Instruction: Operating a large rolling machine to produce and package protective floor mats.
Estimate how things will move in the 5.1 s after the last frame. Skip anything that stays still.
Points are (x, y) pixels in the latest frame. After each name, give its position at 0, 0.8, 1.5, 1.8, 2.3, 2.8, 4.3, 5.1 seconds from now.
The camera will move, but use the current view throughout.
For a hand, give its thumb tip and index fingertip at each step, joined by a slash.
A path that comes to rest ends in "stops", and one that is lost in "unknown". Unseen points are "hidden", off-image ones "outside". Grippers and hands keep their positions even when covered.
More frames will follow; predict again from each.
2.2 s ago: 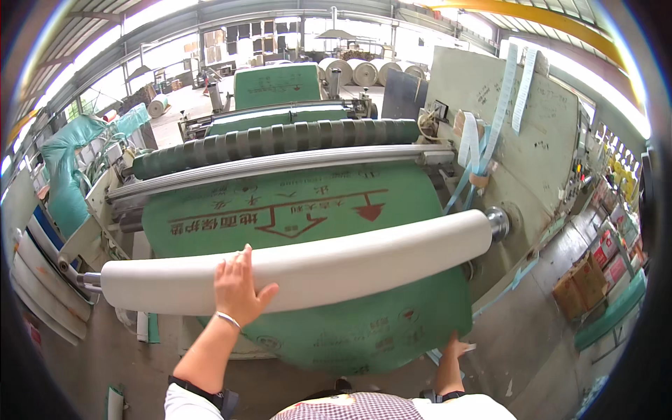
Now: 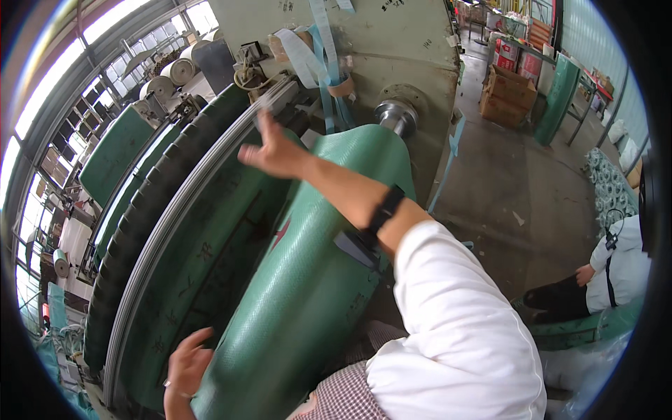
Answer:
green floor mat roll: (304, 278) (320, 266) (267, 362) (260, 380) (245, 354) (265, 327) (450, 419) hidden
left hand: (210, 353)/(206, 336) (252, 353)/(252, 347) (274, 396)/(268, 378) outside/(256, 407) outside outside outside/(403, 404) (362, 376)/(352, 367)
right hand: (241, 155)/(267, 107) (359, 182)/(353, 182) (306, 319)/(327, 270) (338, 330)/(360, 303) (348, 295)/(353, 289) (430, 126)/(410, 136) outside (563, 329)/(566, 317)

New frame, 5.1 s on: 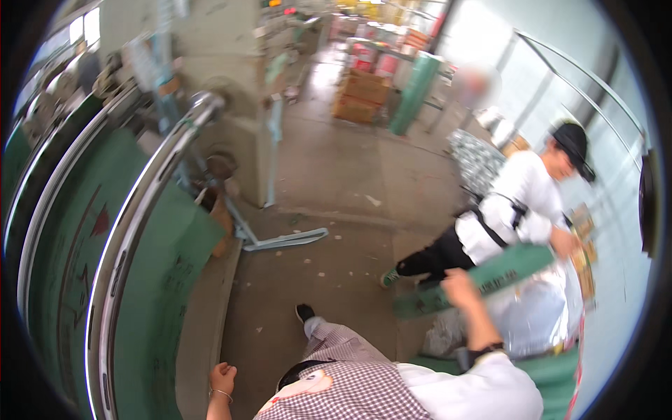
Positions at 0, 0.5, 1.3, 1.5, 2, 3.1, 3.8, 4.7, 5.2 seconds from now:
green floor mat with white backing: (126, 283) (106, 297) (163, 305) (175, 329) (102, 304) (124, 301) (127, 315) (119, 338) (122, 343)
left hand: (236, 370)/(226, 362) (257, 413)/(256, 414) outside unknown
right hand: (444, 287)/(444, 276) (192, 205)/(192, 198) (268, 136)/(264, 140) (248, 96)/(238, 89) (159, 128)/(155, 126) (182, 177)/(163, 164) (142, 233)/(135, 230) unknown

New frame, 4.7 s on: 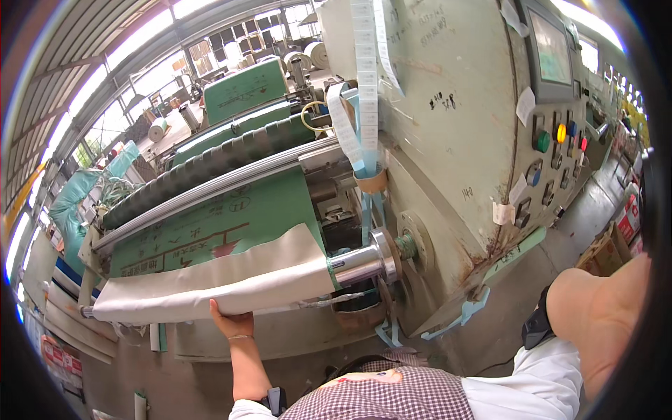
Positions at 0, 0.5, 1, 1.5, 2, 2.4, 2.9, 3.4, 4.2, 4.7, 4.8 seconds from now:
green floor mat with white backing: (215, 286) (215, 288) (223, 294) (212, 300) (210, 300) (208, 301) (209, 302) (208, 304) (203, 301) stops
left hand: (210, 301)/(222, 290) (207, 308)/(222, 293) (216, 304)/(230, 306) (241, 264)/(227, 252) (245, 317)/(231, 306) (256, 312)/(241, 300) (252, 317)/(234, 304) stops

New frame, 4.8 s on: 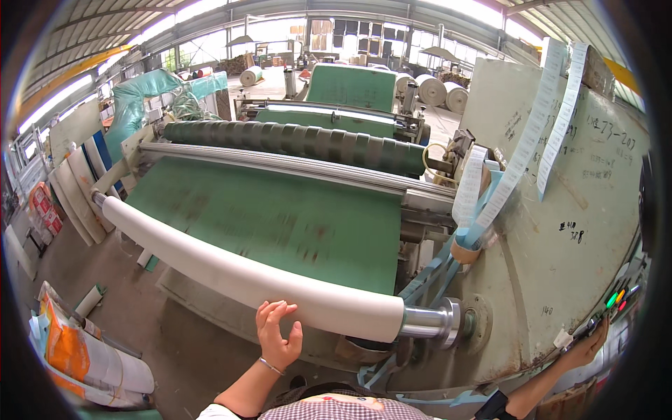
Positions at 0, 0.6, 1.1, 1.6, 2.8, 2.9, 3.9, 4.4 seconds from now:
green floor mat with white backing: (245, 279) (244, 280) (245, 280) (252, 277) (269, 283) (268, 282) (269, 286) (278, 291)
left hand: (295, 324)/(285, 304) (296, 325)/(287, 306) (297, 326)/(289, 308) (292, 325)/(284, 303) (299, 324)/(291, 302) (299, 324)/(291, 302) (313, 335)/(306, 313) (296, 335)/(291, 307)
right hand: (601, 332)/(607, 318) (602, 331)/(607, 317) (602, 331)/(607, 318) (593, 341)/(602, 328) (577, 354)/(582, 342) (577, 355)/(583, 342) (579, 356)/(589, 346) (483, 389)/(508, 366)

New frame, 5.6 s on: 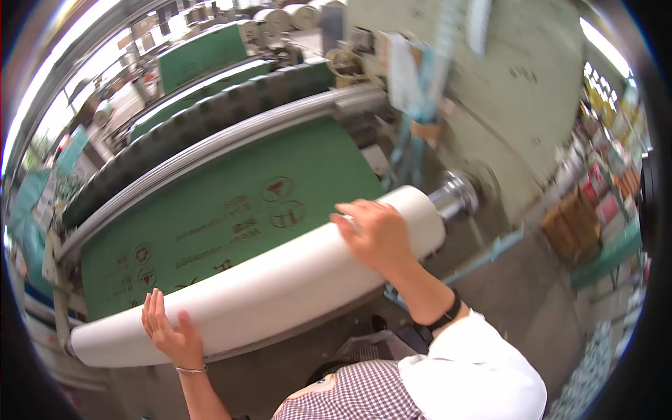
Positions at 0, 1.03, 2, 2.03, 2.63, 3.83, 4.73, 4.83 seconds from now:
green floor mat with white backing: (262, 294) (341, 264) (344, 265) (344, 265) (344, 265) (285, 289) (300, 285) (290, 287)
small white sticker: hidden hidden hidden hidden (452, 108) (410, 269) hidden hidden
left hand: (200, 311)/(171, 293) (329, 226)/(315, 217) (417, 106)/(414, 113) (418, 106)/(416, 112) (435, 79)/(417, 87) (298, 341)/(271, 307) (272, 284)/(245, 253) (265, 301)/(237, 265)
right hand: (339, 221)/(345, 211) (388, 281)/(376, 263) (433, 124)/(432, 110) (433, 123)/(433, 110) (452, 119)/(456, 105) (393, 277)/(408, 255) (375, 211)/(352, 199) (379, 216)/(359, 207)

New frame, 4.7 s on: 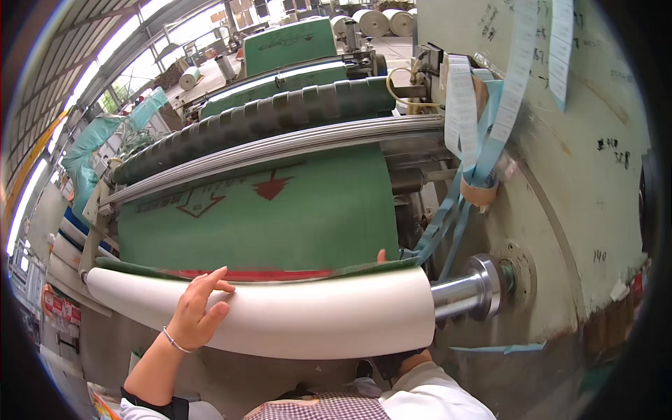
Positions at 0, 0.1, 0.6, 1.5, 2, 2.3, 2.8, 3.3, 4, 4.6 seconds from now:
green floor mat with white backing: (262, 317) (252, 315) (177, 311) (192, 315) (210, 336) (215, 330) (214, 283) (243, 308) (299, 303) (202, 302)
green printed floor mat sheet: (262, 215) (261, 216) (236, 225) (210, 217) stops
small white sticker: hidden hidden hidden hidden (480, 411) (473, 376) (472, 189) (397, 157) (390, 273) (376, 357)
left hand: (229, 308)/(223, 271) (220, 318)/(213, 279) (178, 350)/(163, 322) (127, 288)/(123, 280) (130, 351)/(135, 347) (97, 317)/(96, 313) (93, 235)/(92, 234) (157, 235)/(162, 236) (222, 280)/(233, 257) (157, 320)/(163, 301)
right hand: (393, 260)/(377, 238) (398, 266)/(384, 248) (436, 331)/(427, 319) (418, 354)/(426, 328) (451, 409)/(488, 401) (457, 356)/(463, 362) (411, 179)/(475, 191) (344, 169)/(405, 158) (351, 317)/(353, 295) (359, 367)/(401, 379)

